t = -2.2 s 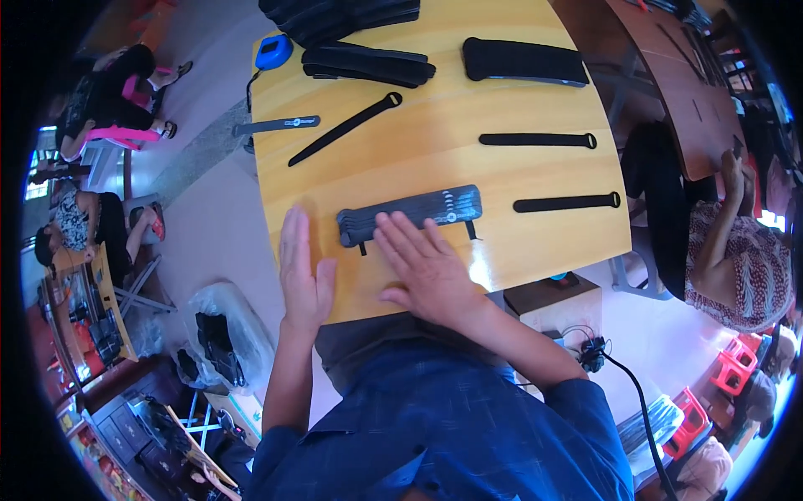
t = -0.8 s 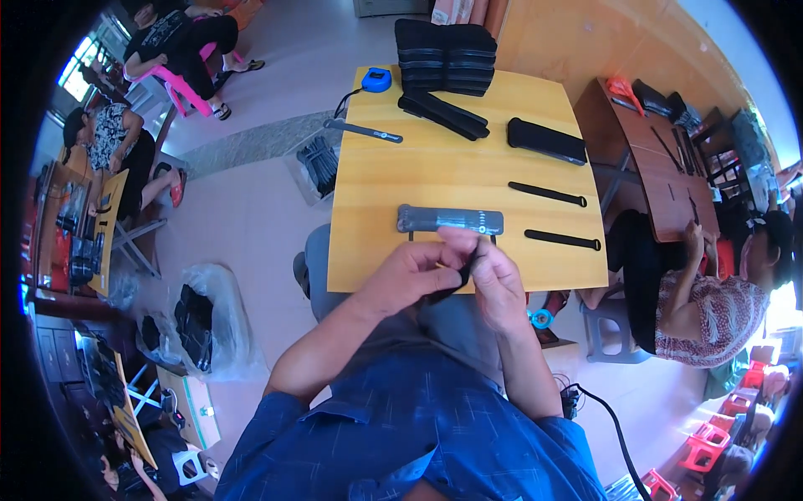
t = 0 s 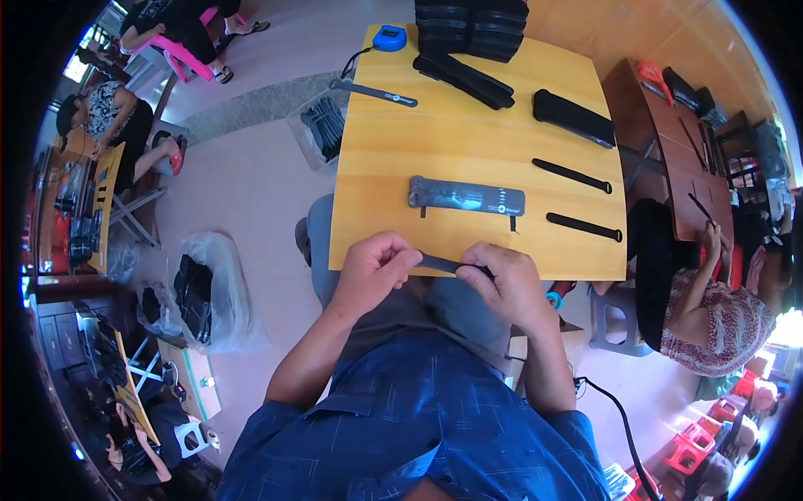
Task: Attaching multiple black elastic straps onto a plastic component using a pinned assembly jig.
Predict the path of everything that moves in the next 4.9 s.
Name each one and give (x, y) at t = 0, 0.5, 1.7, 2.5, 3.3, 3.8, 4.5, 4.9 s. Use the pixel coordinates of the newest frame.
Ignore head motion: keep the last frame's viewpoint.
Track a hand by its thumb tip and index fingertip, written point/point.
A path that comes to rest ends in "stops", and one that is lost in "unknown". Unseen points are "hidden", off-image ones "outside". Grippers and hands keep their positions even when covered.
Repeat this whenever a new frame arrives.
black and grey buckle strap: (442, 264) (460, 231) (463, 216) stops
left hand: (416, 257)/(415, 259) (416, 238)/(415, 239) (404, 218)/(402, 224) (403, 216)/(400, 224) stops
right hand: (462, 269)/(470, 265) (493, 244)/(496, 240) (516, 229)/(521, 225) stops

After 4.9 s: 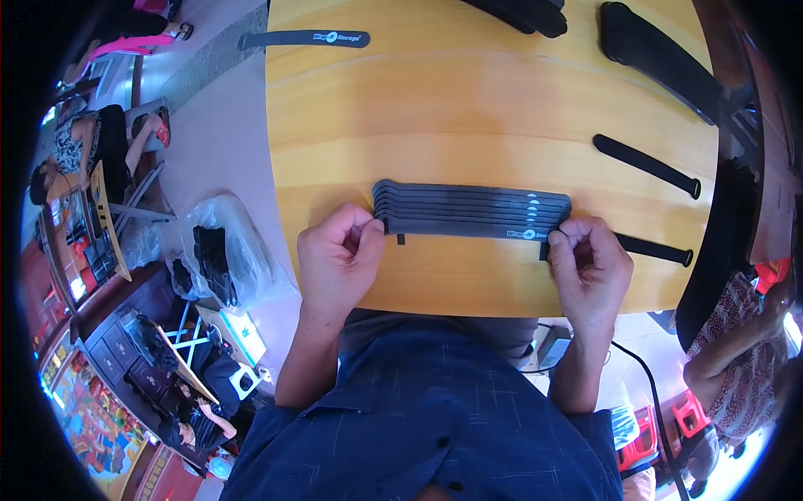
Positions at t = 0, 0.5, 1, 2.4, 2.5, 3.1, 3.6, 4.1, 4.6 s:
black and grey buckle strap: (302, 38) (302, 38) (302, 38) (302, 38) (302, 38) (302, 38) (347, 9) (309, 33) (363, 359)
left hand: (376, 222)/(368, 239) (375, 224)/(362, 242) (370, 205)/(362, 211) (465, 253)/(427, 173) (440, 227)/(387, 148) (268, 29)/(272, 34) (294, 3)/(291, 17) (255, 9)/(260, 13) (327, 381)/(332, 367)
right hand: (555, 234)/(565, 235) (553, 235)/(565, 235) (562, 220)/(588, 199) (500, 227)/(570, 178) (511, 232)/(585, 194) (519, 258)/(570, 220) (512, 276)/(541, 242) (488, 275)/(507, 237) (387, 350)/(389, 334)

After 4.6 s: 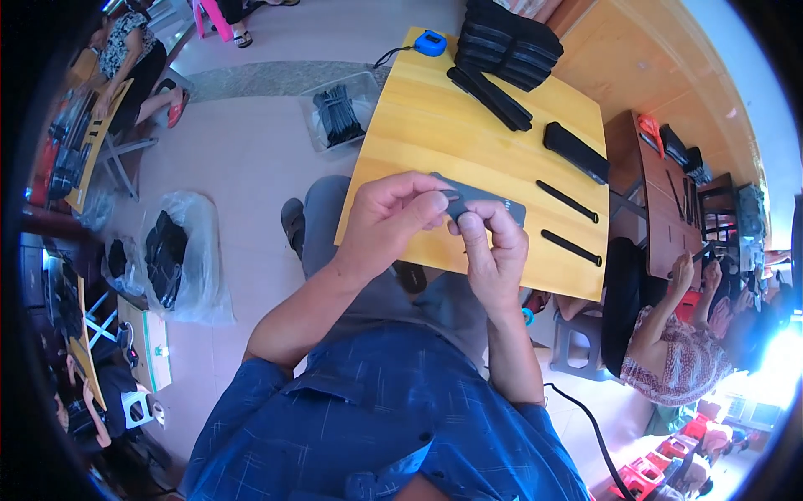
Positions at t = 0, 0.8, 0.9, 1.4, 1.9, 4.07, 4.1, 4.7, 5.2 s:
black and grey buckle strap: (457, 205) (458, 250) (460, 246) (464, 227) (465, 224) (463, 223) (464, 224) (466, 220) (467, 217)
left hand: (441, 204)/(447, 196) (420, 234)/(419, 237) (417, 229)/(415, 231) (410, 211)/(410, 214) (413, 207)/(409, 211) (413, 205)/(408, 210) (413, 205)/(408, 209) (415, 201)/(408, 205) (416, 197)/(408, 203)
right hand: (460, 218)/(459, 213) (492, 265)/(495, 264) (499, 262)/(502, 262) (514, 240)/(516, 238) (519, 239)/(520, 237) (515, 237)/(518, 239) (515, 236)/(518, 239) (514, 231)/(517, 234) (515, 227)/(521, 232)

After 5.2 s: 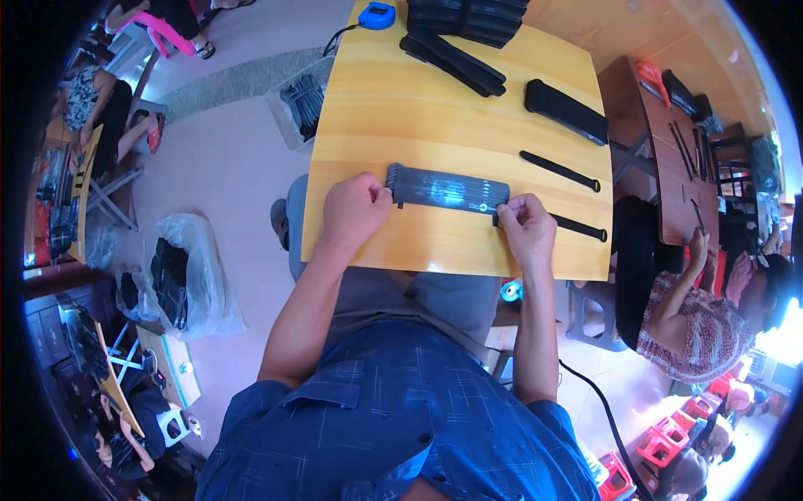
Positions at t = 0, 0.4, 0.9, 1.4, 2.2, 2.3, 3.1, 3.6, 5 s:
black and grey buckle strap: (575, 225) (575, 225) (575, 225) (575, 225) (568, 235) (567, 247) (489, 268) (449, 234) (446, 209)
left hand: (384, 191)/(378, 198) (420, 231)/(407, 187) (435, 260)/(424, 191) (413, 248)/(404, 186) (429, 281)/(435, 234) (428, 282)/(435, 237) (443, 293)/(433, 304) (394, 240)/(398, 242) (382, 206)/(376, 211)
right hand: (502, 207)/(510, 211) (467, 222)/(481, 192) (440, 243)/(467, 194) unknown

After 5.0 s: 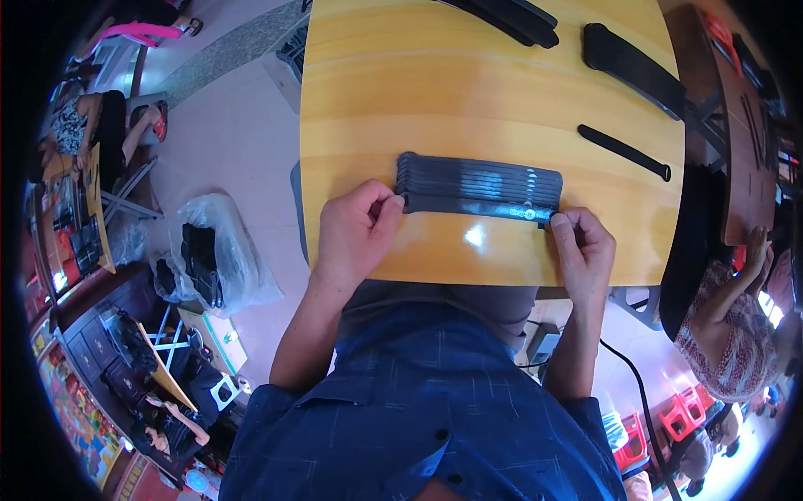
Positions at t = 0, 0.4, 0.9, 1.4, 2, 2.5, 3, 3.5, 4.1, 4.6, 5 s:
left hand: (397, 200)/(391, 206) (397, 199)/(388, 207) (390, 198)/(382, 210) (392, 198)/(383, 208) (404, 190)/(395, 203) (401, 228)/(380, 194) (521, 283)/(521, 200) (440, 244)/(413, 174) (440, 236)/(412, 166) (431, 232)/(404, 168) (425, 280)/(408, 235)
right hand: (557, 215)/(556, 227) (557, 215)/(557, 227) (551, 217)/(552, 227) (554, 213)/(556, 225) (556, 203)/(559, 217) (556, 217)/(584, 191) (503, 227)/(518, 178) (502, 228)/(526, 178) (450, 238)/(478, 178) (553, 226)/(591, 190) (584, 129)/(596, 107)

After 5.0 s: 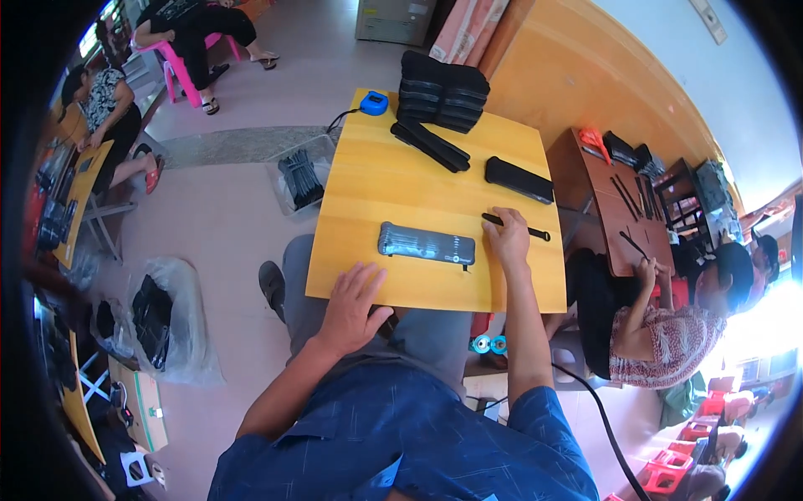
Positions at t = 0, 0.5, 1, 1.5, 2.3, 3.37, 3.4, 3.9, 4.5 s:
black and grey buckle strap: (516, 227) (507, 216) (446, 297) (422, 283) (421, 266) (426, 262) (427, 261) (427, 264) (429, 269)
left hand: (389, 311)/(382, 272) (409, 312)/(404, 277) (414, 317)/(413, 324) (378, 283)/(378, 288) (370, 262)/(368, 269) (385, 278)/(382, 279) (388, 281)/(385, 281) (423, 308)/(413, 308) (425, 322)/(419, 319)
right hand: (488, 224)/(495, 209) (508, 214)/(507, 218) (481, 278)/(483, 274) (476, 281)/(472, 285) (474, 273)/(474, 281) (476, 275)/(476, 282) (477, 274)/(477, 281) (475, 270)/(475, 277) (438, 238)/(442, 237)

